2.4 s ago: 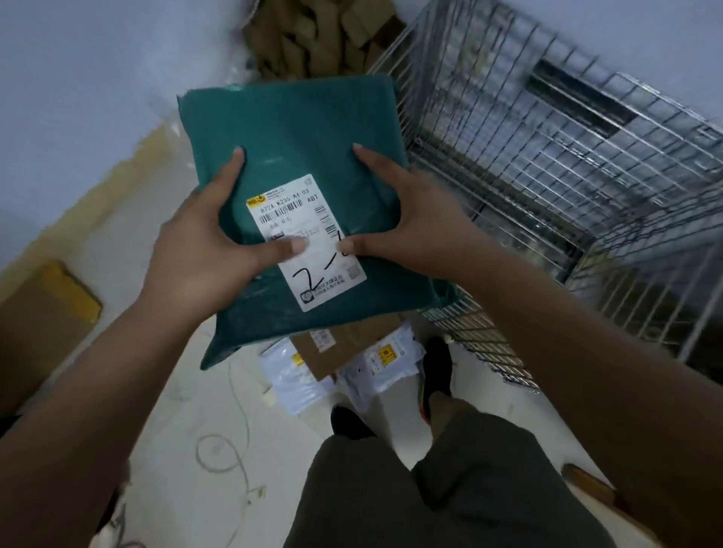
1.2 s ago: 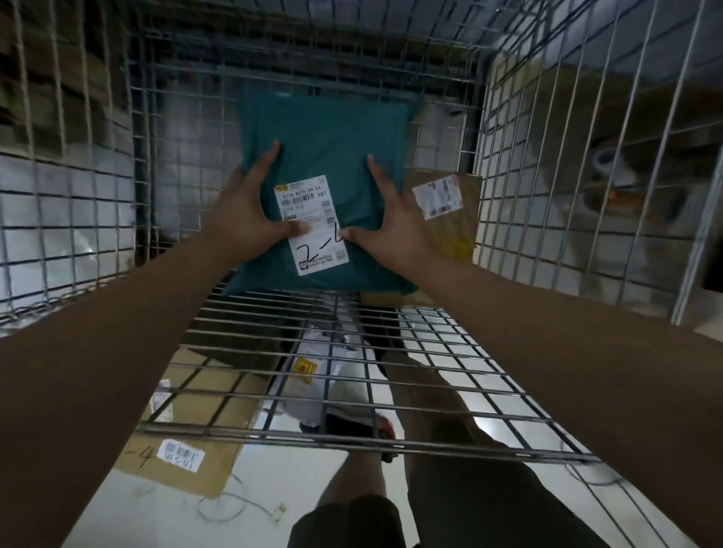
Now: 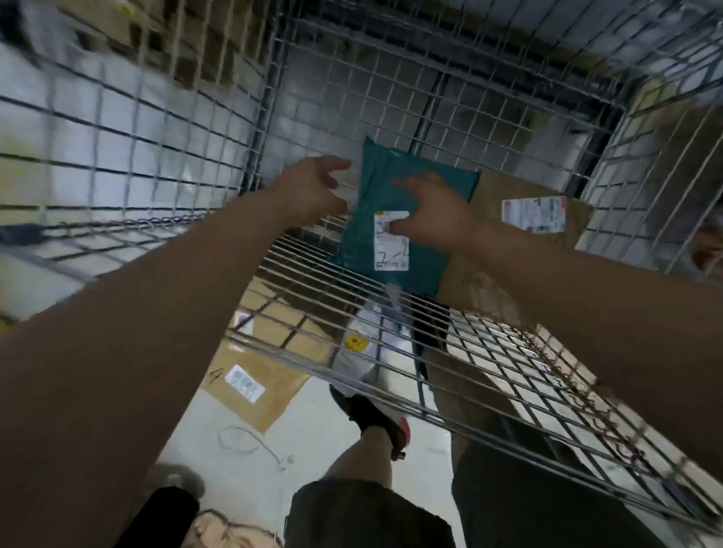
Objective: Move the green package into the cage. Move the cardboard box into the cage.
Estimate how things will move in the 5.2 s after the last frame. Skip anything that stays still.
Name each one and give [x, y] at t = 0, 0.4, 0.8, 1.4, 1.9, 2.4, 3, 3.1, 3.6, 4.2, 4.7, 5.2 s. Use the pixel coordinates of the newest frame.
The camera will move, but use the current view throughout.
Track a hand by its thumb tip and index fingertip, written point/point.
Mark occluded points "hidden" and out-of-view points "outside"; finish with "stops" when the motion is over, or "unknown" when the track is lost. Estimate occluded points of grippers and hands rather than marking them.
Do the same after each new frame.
cardboard box labeled T6-538: [262, 356] [262, 356] [262, 356] [228, 332] [149, 378] outside outside [318, 228] [553, 155] [544, 155] [546, 154] [519, 147]
left hand: [350, 212]/[349, 163] [193, 241]/[171, 186] [126, 448]/[98, 398] [237, 386]/[174, 365] [141, 454]/[43, 424] outside unknown
right hand: [387, 229]/[396, 182] [202, 260]/[195, 186] [159, 455]/[131, 393] [247, 369]/[219, 297] [188, 413]/[139, 334] outside unknown

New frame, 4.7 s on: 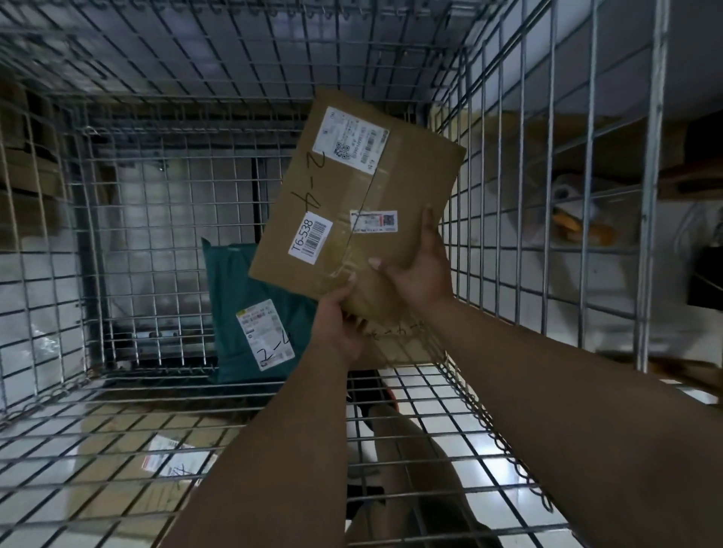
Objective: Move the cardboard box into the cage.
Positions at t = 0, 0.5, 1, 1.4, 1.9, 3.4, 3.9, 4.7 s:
cardboard box labeled T6-538: [359, 209] [332, 212] [343, 145] [355, 154] [362, 158] [351, 157] [327, 156] [128, 230]
left hand: [365, 279]/[358, 276] [320, 270]/[301, 261] [264, 153]/[260, 158] [283, 171]/[278, 164] [288, 170]/[287, 164] [285, 166]/[277, 173] [261, 164]/[253, 171] [84, 313]/[86, 324]
right hand: [368, 257]/[432, 204] [374, 217]/[426, 119] [378, 170]/[448, 120] [389, 187]/[451, 138] [395, 193]/[456, 147] [392, 191]/[444, 145] [373, 188]/[423, 142] [198, 220]/[219, 167]

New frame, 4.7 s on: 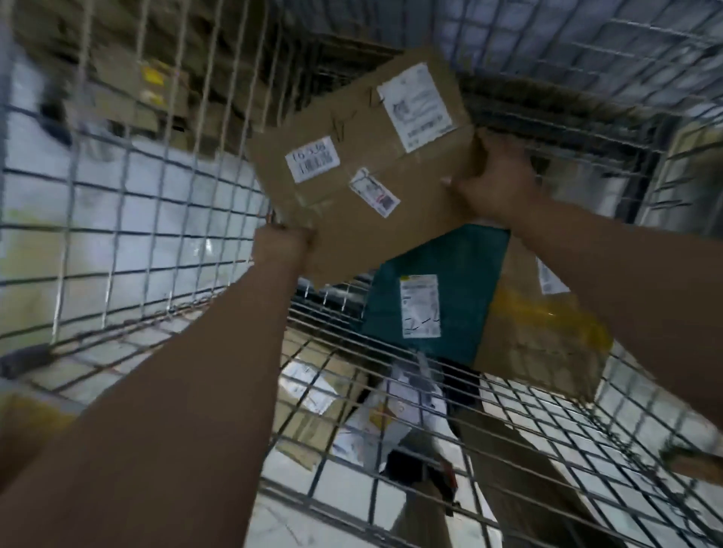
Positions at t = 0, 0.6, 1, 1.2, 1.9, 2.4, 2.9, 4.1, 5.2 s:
cardboard box labeled T6-538: [364, 169] [308, 216] [311, 224] [308, 226] [320, 226] stops
cardboard box with printed drawing: [311, 395] [311, 395] [311, 395] [311, 395] [311, 395] [311, 395] [322, 327] [238, 396] [480, 216]
left hand: [314, 232]/[305, 242] [316, 300]/[314, 310] unknown
right hand: [442, 178]/[474, 132] [334, 171]/[341, 115] [348, 212]/[343, 146] [349, 225]/[334, 153] [206, 231]/[206, 185] outside [286, 430]/[287, 368] outside [627, 359]/outside

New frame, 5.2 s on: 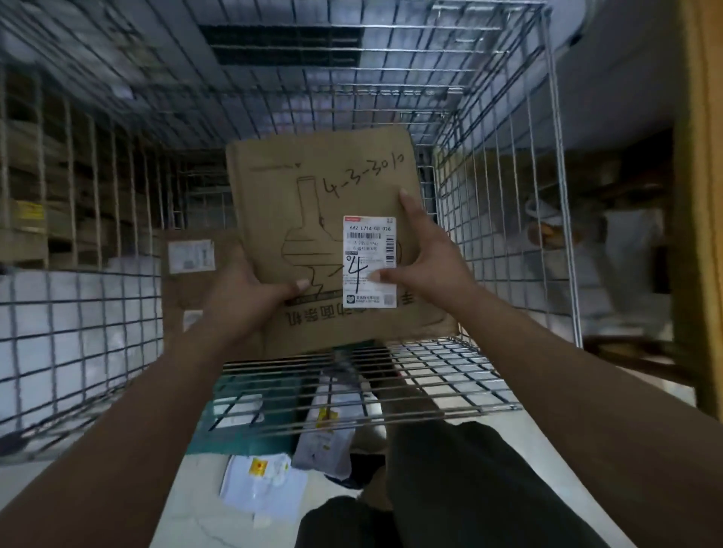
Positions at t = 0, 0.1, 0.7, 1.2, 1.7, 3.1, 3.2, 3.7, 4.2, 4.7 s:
cardboard box with printed drawing: [337, 240] [346, 235] [358, 242] [359, 244] [365, 204] [321, 178] [324, 178] [325, 190] stops
left hand: [311, 283]/[262, 246] [327, 273]/[289, 245] [334, 270]/[306, 236] [349, 281]/[360, 293] [348, 217]/[331, 215] [279, 207]/[272, 200] [281, 204]/[272, 194] [294, 219]/[279, 212] [284, 235]/[283, 219] [37, 397]/[26, 357]
right hand: [369, 278]/[406, 186] [378, 267]/[412, 191] [380, 269]/[411, 225] [368, 229]/[373, 182] [402, 218]/[422, 192] [357, 216]/[384, 182] [356, 217]/[382, 184] [361, 219]/[383, 188] [311, 231]/[316, 192] [27, 412]/[26, 363]

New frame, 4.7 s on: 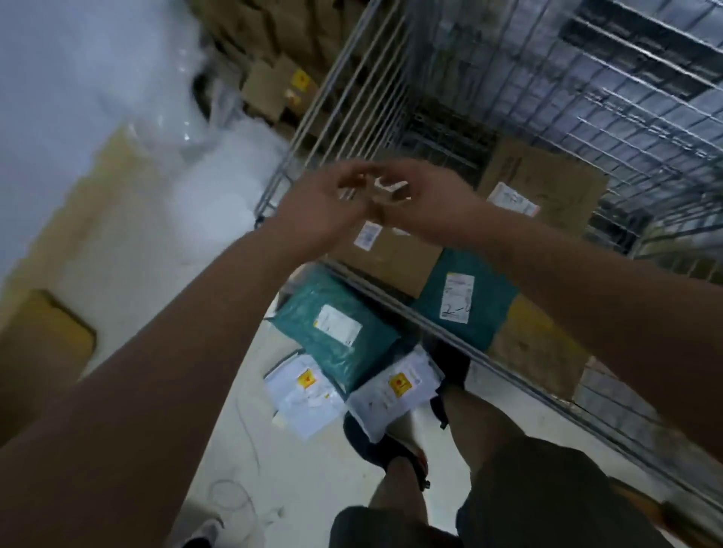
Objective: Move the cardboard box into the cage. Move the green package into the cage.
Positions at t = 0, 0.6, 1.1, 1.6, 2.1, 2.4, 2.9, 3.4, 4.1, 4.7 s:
large green package with white label: [336, 328] [336, 328] [330, 325] [324, 323] [252, 359] [196, 367] [224, 181] [453, 139] [471, 171] [463, 152]
left hand: [375, 198]/[379, 167] [295, 417]/[282, 374] [349, 358]/[309, 338] [336, 350]/[289, 334] [245, 405]/[206, 391] [149, 427]/[95, 408] [121, 237]/[53, 174] [433, 119]/[401, 90] [459, 155]/[446, 171] [452, 129]/[430, 145]
right hand: [365, 204]/[368, 171] [324, 378]/[322, 329] [355, 356]/[341, 308] [344, 344]/[335, 299] [278, 376]/[272, 312] [224, 402]/[233, 314] [272, 212]/[313, 49] [509, 144]/[566, 94] [512, 159]/[517, 151] [502, 146]/[499, 151]

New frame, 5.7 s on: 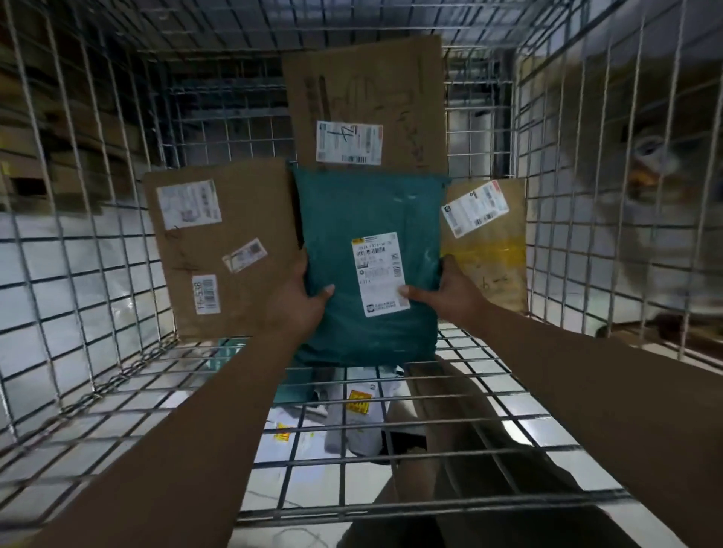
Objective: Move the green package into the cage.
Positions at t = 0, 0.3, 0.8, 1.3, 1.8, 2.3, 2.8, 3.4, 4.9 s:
large green package with white label: [371, 266] [358, 263] [350, 259] stops
small green package with torn edge: [265, 373] [265, 373] [265, 373] [265, 373] [265, 373] [254, 381] [258, 375] outside [538, 249]
left hand: [334, 282]/[310, 250] [318, 285]/[303, 275] [241, 265]/[223, 224] outside outside [275, 406]/[241, 418] [272, 394]/[258, 397] outside [470, 284]/[494, 206]
right hand: [398, 288]/[426, 266] [386, 291]/[412, 261] [268, 256]/[272, 222] outside outside/[204, 506] [280, 381]/[242, 350] [282, 375]/[253, 328] outside [566, 318]/[632, 220]

